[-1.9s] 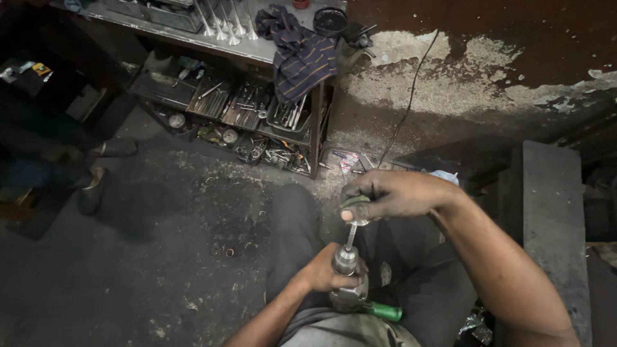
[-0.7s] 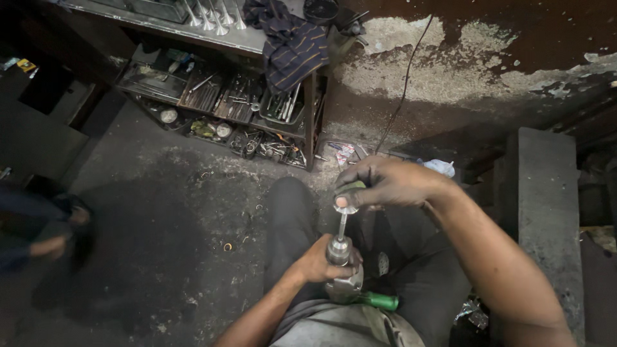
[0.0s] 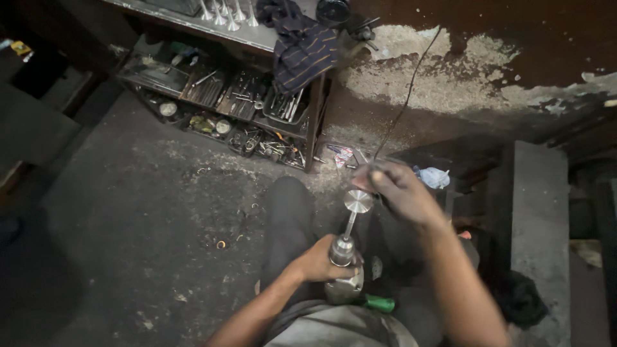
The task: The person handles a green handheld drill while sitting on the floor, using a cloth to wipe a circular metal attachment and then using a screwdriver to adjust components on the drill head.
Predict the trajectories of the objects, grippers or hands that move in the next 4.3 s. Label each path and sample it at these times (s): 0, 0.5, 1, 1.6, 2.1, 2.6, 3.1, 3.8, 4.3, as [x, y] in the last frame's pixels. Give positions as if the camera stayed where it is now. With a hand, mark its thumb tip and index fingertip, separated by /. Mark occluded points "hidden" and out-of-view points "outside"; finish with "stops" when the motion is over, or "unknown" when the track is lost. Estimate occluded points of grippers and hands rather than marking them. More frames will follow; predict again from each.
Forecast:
green handheld drill: [345, 281] [345, 272] [337, 270] [337, 272] [337, 272] [336, 278] [337, 284] [340, 286] [341, 288]
metal engine valve: [355, 212] [353, 183] [350, 173] [349, 188] [348, 191] [348, 199] [350, 211] [356, 220] [356, 226]
small green and red sandpaper piece: [362, 180] [342, 196] [340, 187] [345, 179] [358, 180] [360, 192] [374, 190] [368, 191] [368, 197]
left hand: [355, 274]/[357, 264] [358, 260]/[353, 241] [348, 258]/[352, 244] [350, 257]/[352, 245] [348, 262]/[350, 251] [348, 269]/[349, 259] [348, 277]/[348, 267] [351, 281]/[354, 270] [351, 284]/[352, 272]
right hand: [367, 177]/[354, 178] [353, 188]/[341, 187] [344, 178]/[336, 183] [355, 177]/[348, 176] [363, 186]/[348, 167] [361, 201]/[348, 179] [377, 203]/[362, 178] [372, 219]/[346, 197] [373, 221]/[347, 202]

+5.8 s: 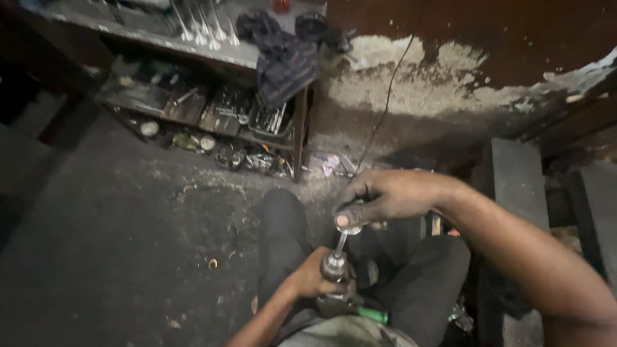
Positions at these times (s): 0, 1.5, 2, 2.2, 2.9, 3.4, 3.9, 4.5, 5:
metal engine valve: [345, 235] [338, 231] [346, 233] [345, 235] [345, 208] [349, 197] [347, 201] [347, 208] [345, 209]
small green and red sandpaper piece: [355, 205] [351, 199] [351, 201] [355, 203] [338, 212] [335, 211] [354, 200] stops
left hand: [345, 291]/[350, 278] [344, 289]/[340, 280] [345, 290]/[349, 278] [344, 290]/[349, 279] [346, 279]/[347, 268] [347, 272]/[346, 261] [347, 273]/[347, 262] [346, 277]/[347, 266] [346, 278]/[347, 268]
right hand: [341, 225]/[341, 222] [337, 215]/[333, 216] [337, 218]/[336, 217] [337, 223]/[343, 221] [353, 209]/[341, 205] [341, 201]/[336, 214] [352, 195]/[349, 183] [350, 199]/[343, 188] [351, 203]/[341, 188]

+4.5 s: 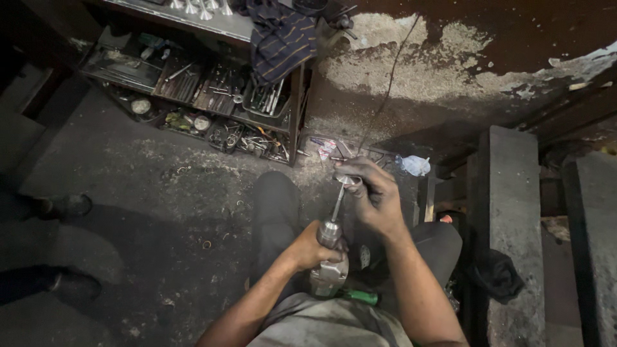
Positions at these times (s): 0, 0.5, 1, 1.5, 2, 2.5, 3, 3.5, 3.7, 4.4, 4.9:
metal engine valve: [342, 191] [341, 192] [341, 195] [342, 197] [344, 198] [346, 198] [345, 201] [347, 203] [343, 200] [345, 207] [320, 176]
small green and red sandpaper piece: [353, 182] [350, 184] [349, 189] [348, 193] [349, 196] [350, 197] [350, 200] [357, 200] [359, 197] [371, 202] [492, 211]
right hand: [347, 182]/[339, 170] [347, 185]/[337, 170] [347, 188]/[338, 172] [343, 191]/[339, 177] [346, 196]/[340, 177] [348, 199]/[342, 180] [350, 197]/[346, 182] [351, 198]/[350, 187] [355, 194]/[354, 183] [355, 200]/[358, 189] [480, 211]/[495, 206]

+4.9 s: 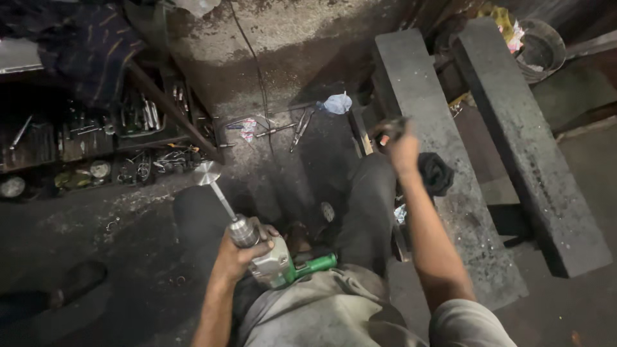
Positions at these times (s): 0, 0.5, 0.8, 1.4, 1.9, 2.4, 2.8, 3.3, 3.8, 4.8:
green handheld drill: [270, 262] [268, 260] [268, 261] [267, 269] [264, 268] [258, 276] [252, 266] [253, 264] [255, 259] [255, 252]
metal engine valve: [214, 185] [211, 182] [208, 182] [230, 183] [225, 179] [214, 195] [220, 201] [222, 198] [220, 192] [211, 186]
small green and red sandpaper piece: [390, 130] [417, 137] [412, 141] stops
left hand: [271, 247]/[264, 240] [269, 244]/[262, 238] [266, 246]/[259, 238] [270, 250]/[265, 240] [247, 246]/[240, 223] [232, 248]/[240, 228] [251, 246]/[250, 237] [261, 244]/[252, 239] [263, 234]/[252, 233] [229, 215]/[230, 204]
right hand: [387, 130]/[396, 120] [410, 134]/[424, 124] [321, 221]/[327, 212] [268, 240]/[255, 213] [234, 238]/[227, 225] [256, 250]/[250, 222] [246, 287]/[244, 238] [253, 281]/[255, 250] [251, 277]/[250, 246] [250, 268]/[246, 238]

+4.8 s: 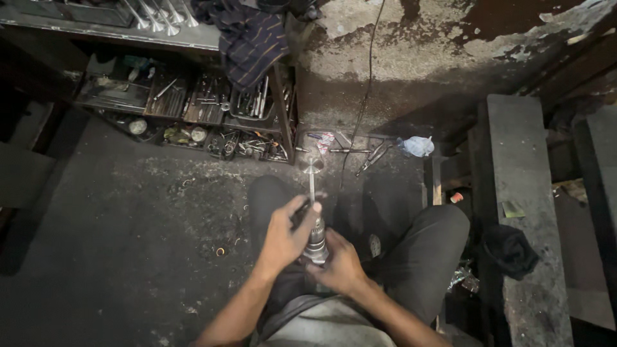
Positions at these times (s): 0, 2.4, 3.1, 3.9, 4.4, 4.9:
green handheld drill: [316, 251] [317, 241] [316, 248] [317, 251] [319, 260] [308, 235]
metal engine valve: [311, 177] [193, 28] stops
metal engine valve: hidden hidden [296, 159] [313, 177] [315, 196] [237, 143]
left hand: [317, 208]/[319, 199] outside [309, 201]/[315, 189] [314, 218]/[317, 195] [321, 257]/[324, 230] [294, 202]/[288, 194]
right hand: [307, 263]/[314, 235] [305, 251]/[316, 233] [306, 257]/[317, 234] [307, 261]/[317, 229] [306, 271]/[317, 235] [346, 254]/[339, 228]

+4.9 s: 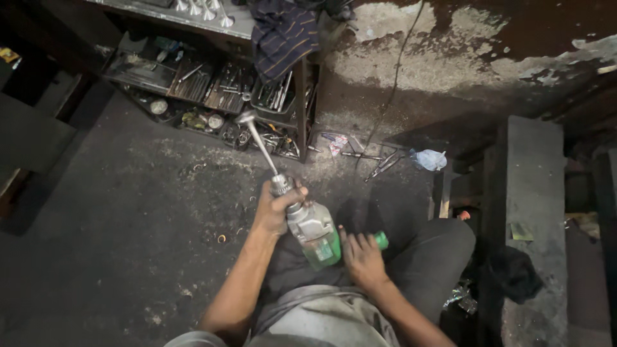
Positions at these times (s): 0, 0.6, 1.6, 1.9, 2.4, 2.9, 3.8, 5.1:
green handheld drill: [312, 229] [318, 230] [327, 228] [325, 235] [318, 249] stops
small green and red sandpaper piece: [522, 232] [522, 232] [522, 232] [522, 232] [522, 232] [527, 231] [324, 150] [318, 168]
metal engine valve: [254, 130] [272, 152] [306, 116] [314, 125] [334, 140] [329, 144] [326, 150] [331, 146]
left hand: [303, 194]/[298, 186] [319, 205]/[309, 199] [330, 169]/[330, 178] [330, 176]/[331, 186] [324, 204]/[331, 207] [334, 213]/[331, 195] [336, 225]/[331, 211] [334, 227]/[337, 216]
right hand: [347, 253]/[344, 227] [345, 270]/[344, 233] [329, 281]/[358, 236] [329, 290]/[354, 243] [422, 234]/[431, 225] [519, 229]/[534, 226] [338, 150]/[328, 141] [325, 160]/[317, 164]

